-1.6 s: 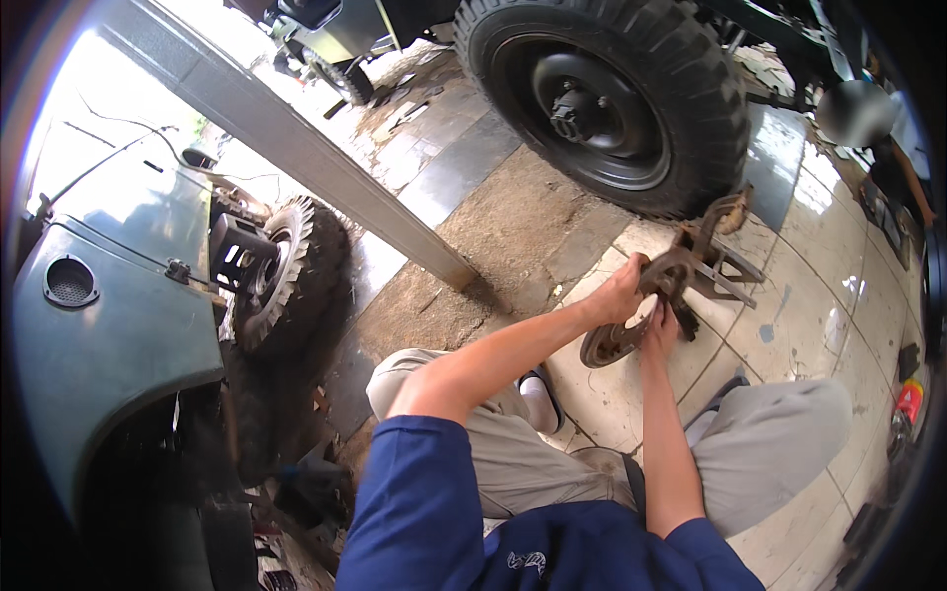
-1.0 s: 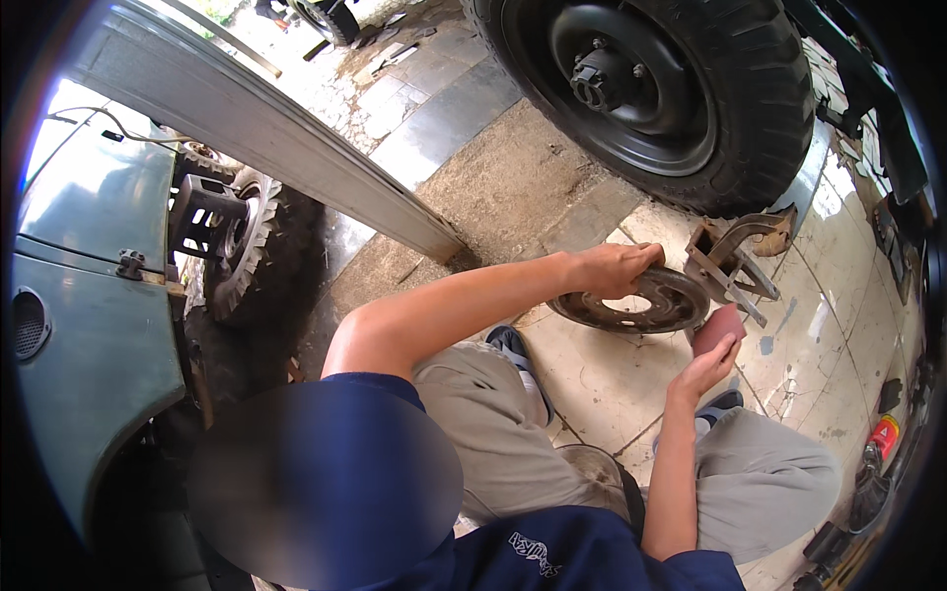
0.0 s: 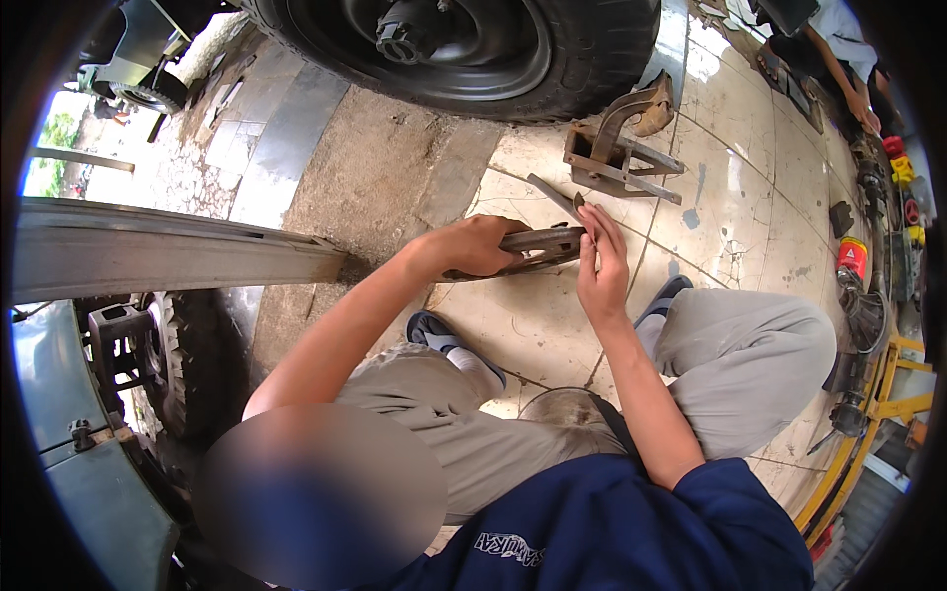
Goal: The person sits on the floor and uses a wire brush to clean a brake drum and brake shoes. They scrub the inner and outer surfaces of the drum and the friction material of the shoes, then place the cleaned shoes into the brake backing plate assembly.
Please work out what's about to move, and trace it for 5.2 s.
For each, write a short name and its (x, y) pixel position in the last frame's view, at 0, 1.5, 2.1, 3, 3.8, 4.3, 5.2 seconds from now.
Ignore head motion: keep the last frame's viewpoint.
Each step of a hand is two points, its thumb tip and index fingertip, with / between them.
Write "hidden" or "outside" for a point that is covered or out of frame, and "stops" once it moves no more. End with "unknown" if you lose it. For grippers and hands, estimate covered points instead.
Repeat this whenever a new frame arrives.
round metal brake backing plate: (515, 251) (526, 252) (547, 240) (510, 246) (500, 240) (505, 236) (516, 230)
small reddish sandpaper piece: (583, 211) (582, 242) (609, 227) (589, 223) (564, 209) (543, 201) (531, 207)
left hand: (523, 261)/(522, 236) (536, 262)/(531, 227) (535, 249)/(550, 221) (499, 267)/(519, 213) (501, 257)/(509, 211) (505, 251)/(508, 207) (509, 246)/(512, 205)
right hand: (575, 237)/(570, 212) (584, 245)/(570, 238) (609, 231)/(596, 226) (583, 230)/(576, 214) (555, 229)/(543, 212) (548, 223)/(541, 202) (549, 239)/(541, 215)

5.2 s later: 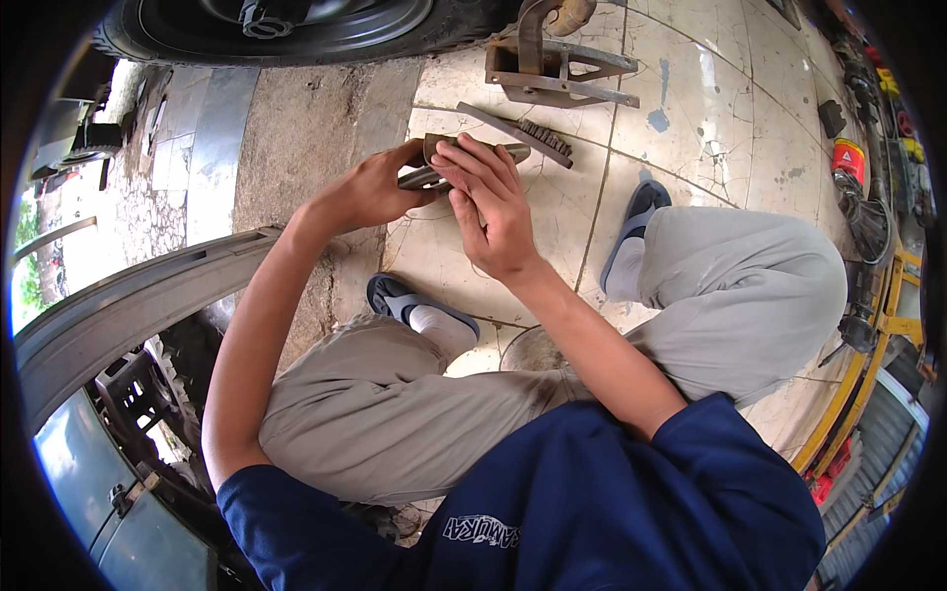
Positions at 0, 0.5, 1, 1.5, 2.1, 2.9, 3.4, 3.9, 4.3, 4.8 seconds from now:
round metal brake backing plate: (441, 174) (438, 175) (440, 176) (451, 174) (439, 184) (442, 176) (423, 187) (395, 215) (392, 212) (388, 206)
small reddish sandpaper piece: (441, 149) (506, 129) (519, 133) (534, 134) (500, 137) (544, 179) (494, 151) (452, 210) (438, 221) (418, 217)
left hand: (434, 195)/(433, 147) (436, 193)/(433, 140) (434, 197)/(434, 140) (447, 193)/(446, 144) (437, 202)/(437, 160) (435, 195)/(446, 146) (441, 202)/(454, 145) (383, 241)/(404, 162) (350, 231)/(390, 163) (358, 216)/(400, 167)
right hand: (471, 181)/(455, 156) (497, 151)/(488, 129) (506, 145)/(496, 127) (520, 146)/(514, 129) (501, 154)/(490, 140) (554, 159)/(537, 159) (500, 167)/(491, 151) (456, 215)/(451, 208) (439, 232)/(424, 220) (429, 229)/(416, 217)

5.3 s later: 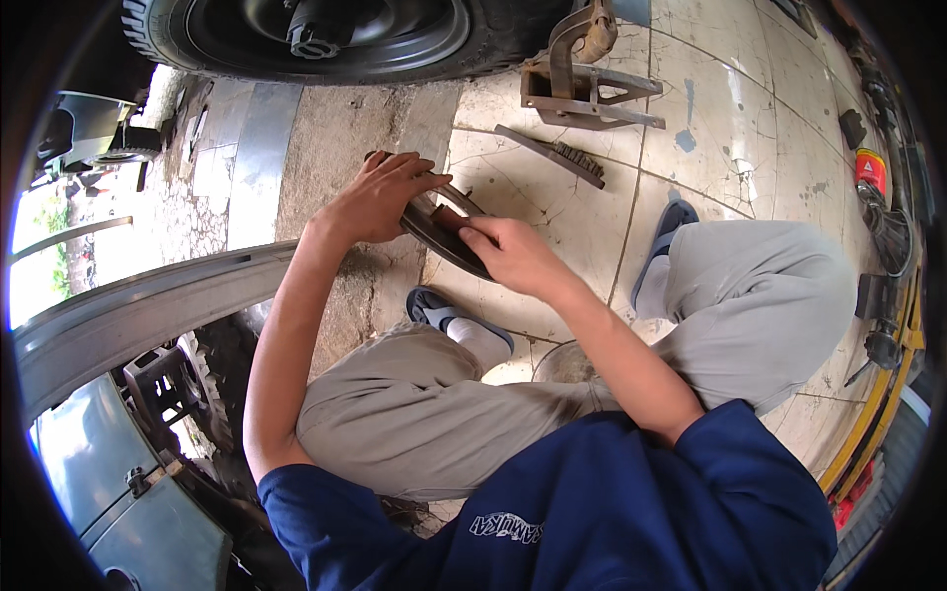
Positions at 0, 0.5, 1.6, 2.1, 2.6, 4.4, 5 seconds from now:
small reddish sandpaper piece: (450, 220) (488, 215) (492, 222) (463, 206) (494, 226) (477, 220) (491, 224)
left hand: (395, 220)/(445, 177) (415, 217)/(460, 162) (425, 215)/(462, 186) (427, 209)/(461, 185) (428, 209)/(458, 190) (427, 216)/(461, 195) (433, 223)/(463, 201)
right hand: (472, 234)/(461, 232) (490, 222)/(480, 222) (490, 230)/(478, 225) (486, 223)/(472, 221) (494, 229)/(481, 222) (485, 226)/(472, 222) (496, 229)/(487, 222)

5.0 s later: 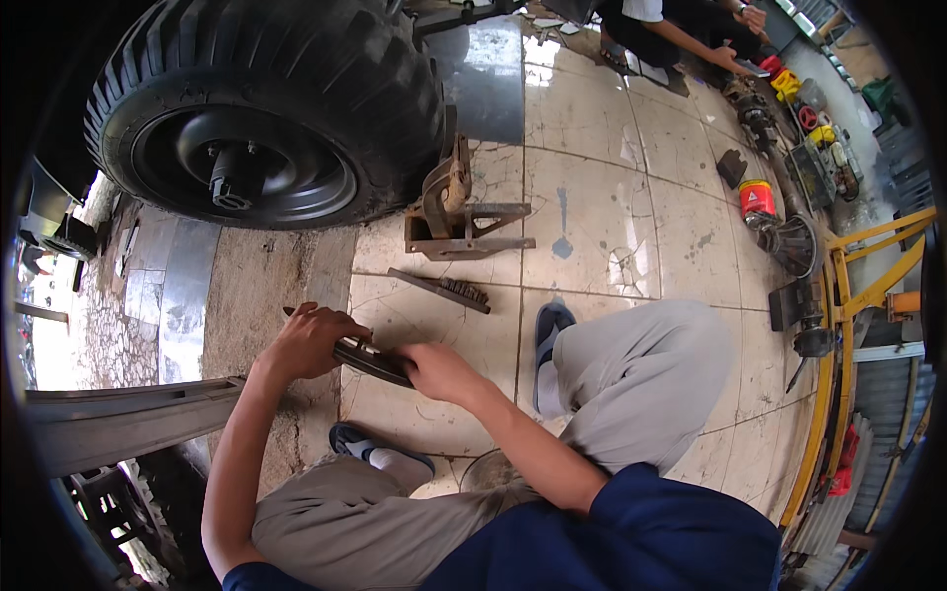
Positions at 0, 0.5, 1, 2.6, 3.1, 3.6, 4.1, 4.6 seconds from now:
left hand: (341, 360)/(364, 339) (347, 352)/(367, 337) (340, 356)/(362, 343) (352, 358)/(378, 328) (356, 348)/(379, 324) (353, 349)/(377, 333) stops

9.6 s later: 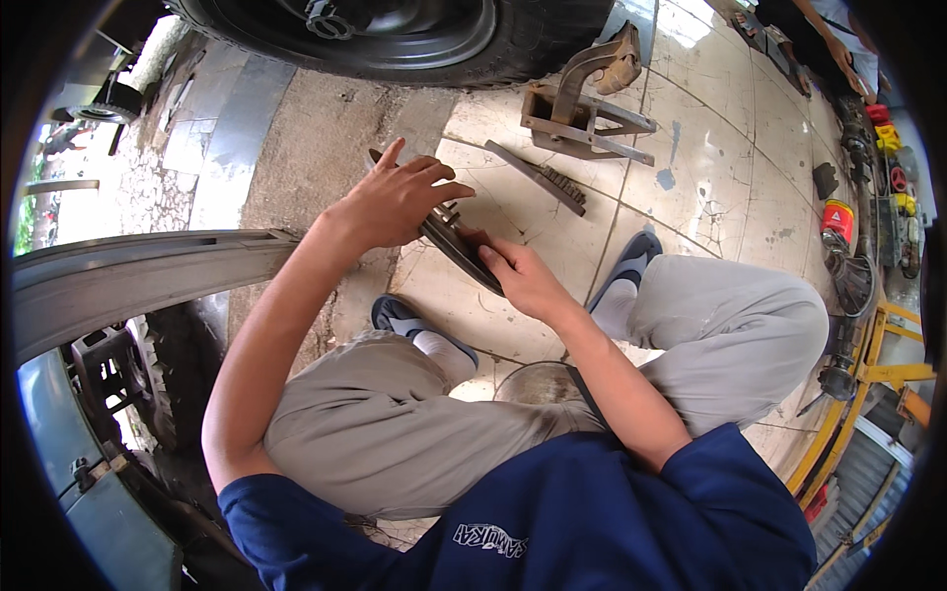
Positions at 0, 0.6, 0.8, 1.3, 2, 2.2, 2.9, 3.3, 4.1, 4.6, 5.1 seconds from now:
small reddish sandpaper piece: (475, 241) (480, 228) (464, 245) (464, 254) (499, 238) (497, 243) (487, 253) (487, 261) (467, 262) (460, 262) (458, 256)
left hand: (416, 221)/(466, 189) (405, 217)/(434, 124) (417, 221)/(437, 125) (402, 217)/(442, 157) (407, 218)/(468, 199) (404, 209)/(451, 181) (396, 232)/(439, 233) (400, 215)/(459, 195) (421, 228)/(452, 226) stops
right hand: (481, 251)/(462, 240) (486, 236)/(474, 225) (472, 250)/(458, 239) (467, 263)/(451, 249) (506, 243)/(491, 234) (502, 248)/(487, 240) (495, 257)/(482, 250) (492, 268)/(477, 260) (474, 271)/(458, 255) (471, 283)/(456, 258) (468, 273)/(454, 250)

